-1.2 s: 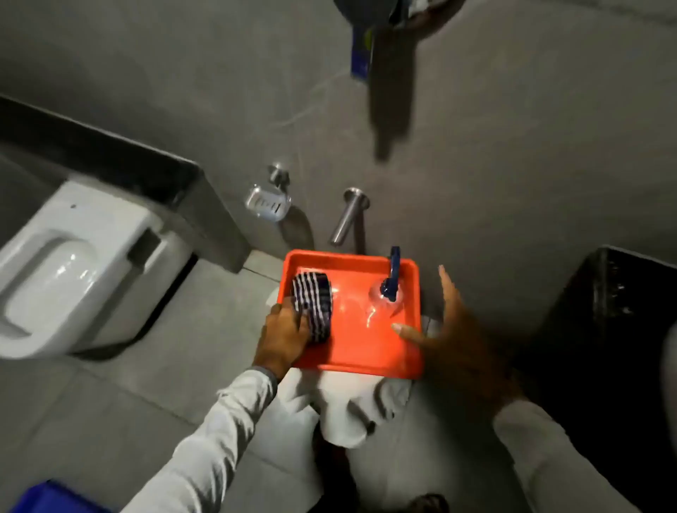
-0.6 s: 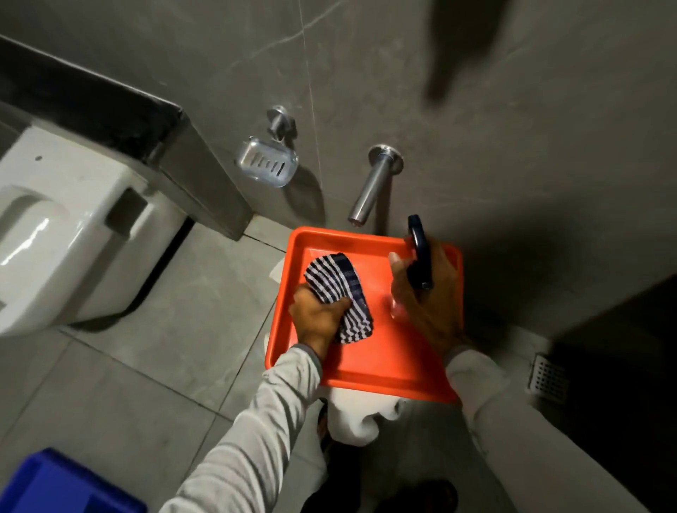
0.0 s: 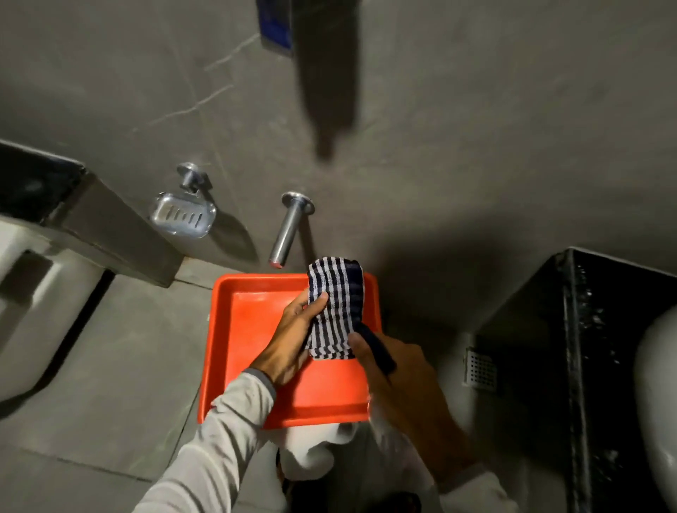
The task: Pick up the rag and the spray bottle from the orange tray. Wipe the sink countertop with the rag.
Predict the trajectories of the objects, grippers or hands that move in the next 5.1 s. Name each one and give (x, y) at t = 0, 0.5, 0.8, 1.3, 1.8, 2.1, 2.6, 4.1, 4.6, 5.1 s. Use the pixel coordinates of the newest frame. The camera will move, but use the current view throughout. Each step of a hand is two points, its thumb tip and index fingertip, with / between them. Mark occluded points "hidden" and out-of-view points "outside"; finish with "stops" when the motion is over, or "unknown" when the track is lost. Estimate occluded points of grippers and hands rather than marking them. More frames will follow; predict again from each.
navy and white checked rag: (335, 307) (375, 297) (362, 306) (272, 307) (547, 354) outside (659, 311) outside (626, 326) outside
clear spray bottle with dark blue trigger: (389, 407) (414, 425) (408, 426) (357, 328) (338, 321) stops
left hand: (326, 297)/(338, 288) (366, 288)/(374, 279) (352, 295)/(359, 284) (266, 297)/(270, 285) (530, 328)/(533, 303) (657, 361)/(666, 299) (641, 337)/(643, 295) outside (603, 320)/(612, 288) outside
right hand: (355, 337)/(359, 366) (399, 336)/(407, 387) (409, 339)/(397, 373) (342, 305)/(368, 281) (649, 414)/(542, 343) outside outside outside outside outside

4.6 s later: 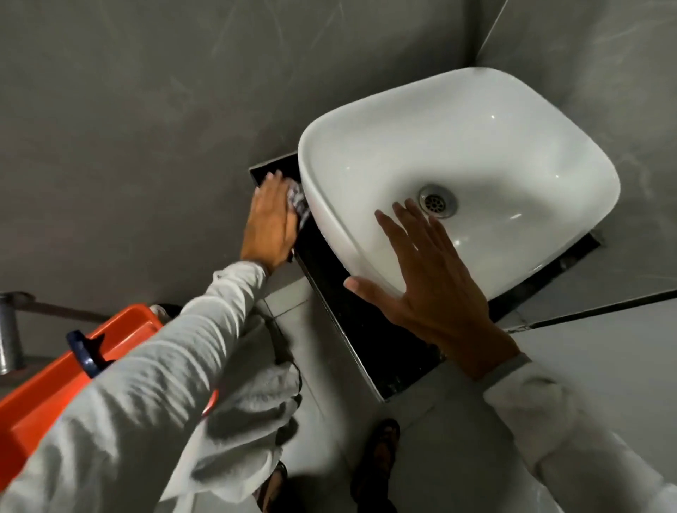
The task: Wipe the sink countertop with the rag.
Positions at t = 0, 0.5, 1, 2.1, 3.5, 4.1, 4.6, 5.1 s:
navy and white checked rag: (294, 206) (389, 366) (415, 383) (557, 273) (512, 298) (503, 306) (496, 312) (395, 359)
left hand: (288, 211)/(284, 184) (410, 396)/(407, 341) (367, 310)/(384, 284) (446, 256)/(443, 199) (450, 269)/(450, 208) (450, 265)/(458, 202) (456, 269)/(452, 206) (280, 308)/(260, 243)
right hand: (350, 280)/(381, 208) (360, 269)/(380, 218) (476, 385)/(470, 360) (558, 289)/(560, 288) (498, 305)/(504, 289) unknown

